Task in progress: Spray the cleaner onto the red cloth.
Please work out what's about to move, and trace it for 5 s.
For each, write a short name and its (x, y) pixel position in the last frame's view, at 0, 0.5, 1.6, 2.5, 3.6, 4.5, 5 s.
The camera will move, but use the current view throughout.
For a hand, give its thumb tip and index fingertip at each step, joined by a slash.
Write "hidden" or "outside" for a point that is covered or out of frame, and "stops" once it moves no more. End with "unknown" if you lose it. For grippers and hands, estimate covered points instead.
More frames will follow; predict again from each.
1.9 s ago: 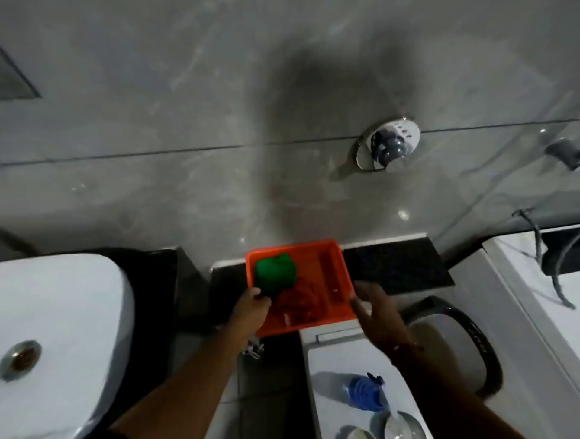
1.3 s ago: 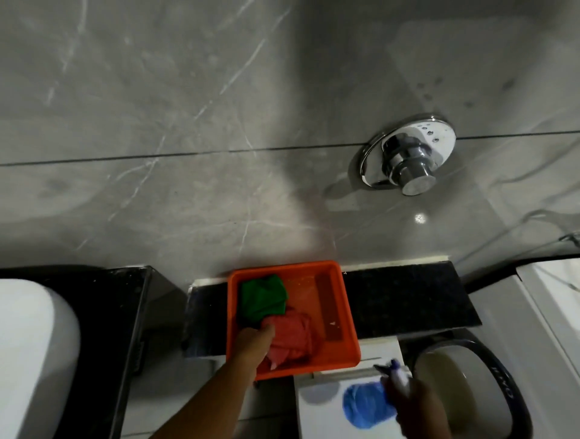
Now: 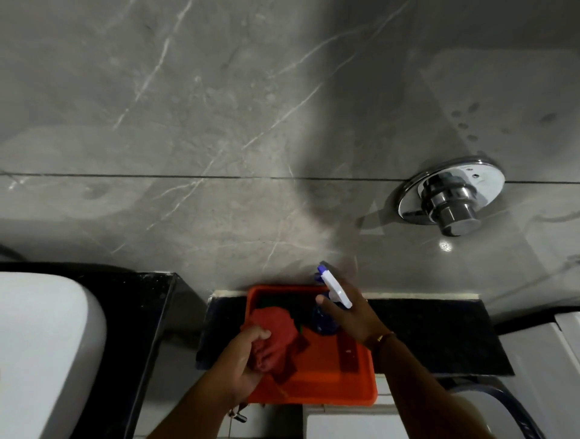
red cloth: (273, 339) (270, 316) (251, 322) (252, 311) (249, 332) (247, 325) (242, 340)
blue spray bottle: (328, 308) (328, 356) (325, 394) (329, 417) (337, 420) (350, 328) (340, 314)
left hand: (272, 340)/(274, 333) (255, 300)/(270, 300) (231, 299)/(259, 302) (220, 288)/(248, 292) (220, 300)/(260, 306) (232, 316)/(237, 306) (235, 334)/(247, 327)
right hand: (318, 299)/(320, 269) (298, 296)/(293, 297) (257, 322)/(264, 294) (275, 355)/(280, 328) (265, 328)/(281, 312) (344, 293)/(352, 283) (332, 301)/(350, 272)

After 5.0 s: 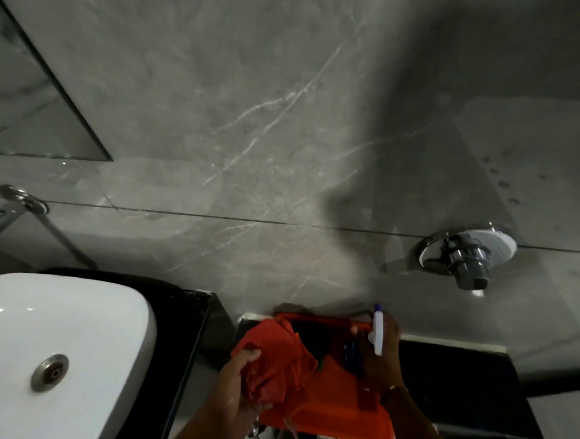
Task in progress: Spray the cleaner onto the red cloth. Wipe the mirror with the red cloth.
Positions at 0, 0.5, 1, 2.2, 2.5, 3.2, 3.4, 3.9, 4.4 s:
red cloth: (274, 360) (172, 284) hidden hidden hidden hidden hidden hidden hidden
blue spray bottle: (361, 348) (345, 333) hidden hidden hidden hidden hidden hidden hidden
left hand: (267, 354)/(277, 349) (148, 261)/(188, 257) unknown
right hand: (354, 334)/(373, 308) (249, 292)/(309, 224) unknown

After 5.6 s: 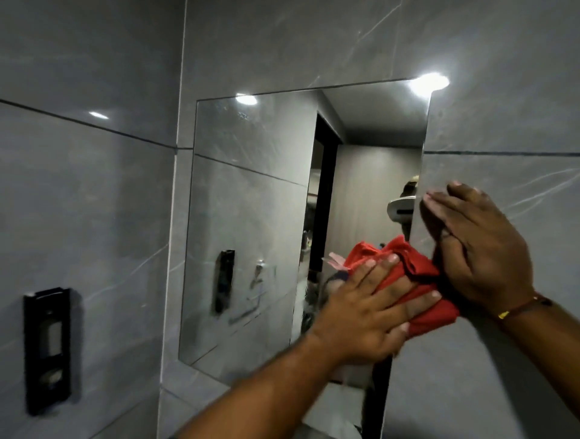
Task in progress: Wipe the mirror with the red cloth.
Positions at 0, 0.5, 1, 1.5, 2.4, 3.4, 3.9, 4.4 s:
red cloth: (403, 283) (200, 225) (333, 268) (286, 276) (377, 344) (240, 349) (328, 413) (178, 338)
left hand: (402, 318)/(423, 285) (206, 238)/(200, 215) (369, 286)/(345, 254) (288, 304)/(300, 271) (405, 389)/(403, 344) (260, 356)/(239, 340) outside/(338, 427) (190, 347)/(171, 331)
right hand: (448, 229)/(434, 196) (421, 247)/(419, 205) (426, 243)/(420, 206) (409, 276)/(420, 231) (416, 280)/(421, 232) (414, 295)/(417, 244) stops

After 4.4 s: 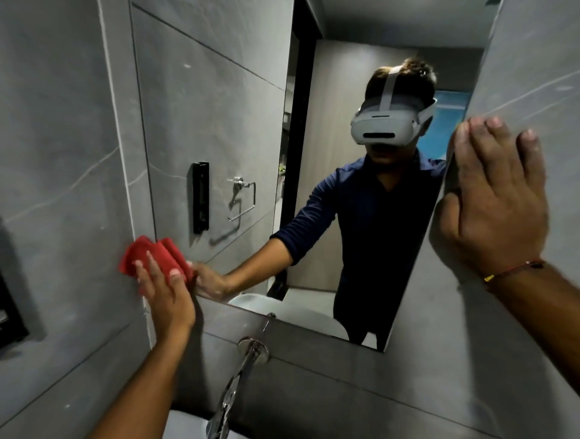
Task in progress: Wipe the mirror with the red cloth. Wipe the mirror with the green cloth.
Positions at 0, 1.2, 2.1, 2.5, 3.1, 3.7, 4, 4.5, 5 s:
red cloth: (156, 262) outside outside outside hidden hidden hidden hidden hidden
green cloth: hidden outside outside outside (506, 429) outside outside outside outside
left hand: (173, 270)/(146, 255) outside outside outside (514, 416)/(532, 408) outside outside outside (512, 39)/outside
right hand: (458, 189)/(476, 122) outside outside outside (575, 362)/(576, 319) outside outside outside outside

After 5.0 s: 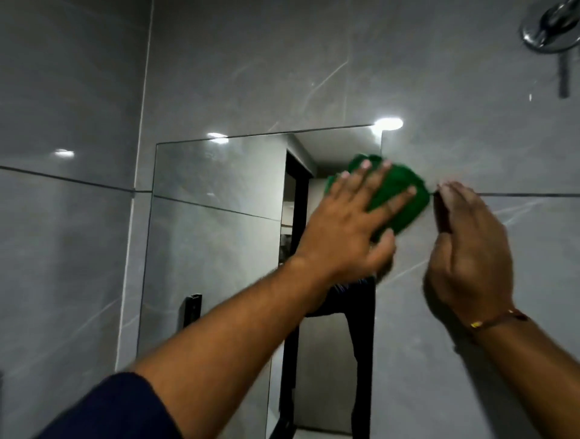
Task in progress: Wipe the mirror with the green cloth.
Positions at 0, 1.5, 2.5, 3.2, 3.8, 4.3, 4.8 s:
green cloth: (385, 193) (148, 253) (142, 306) (249, 368) (298, 400) (187, 385) (182, 433)
left hand: (389, 234)/(407, 189) (158, 257)/(138, 246) (148, 314)/(127, 301) (242, 404)/(256, 362) (326, 433)/(293, 390) (186, 419)/(188, 372) (185, 437)/(162, 433)
right hand: (450, 233)/(449, 188) (401, 262)/(404, 219) (398, 274)/(404, 233) (407, 290)/(408, 246) stops

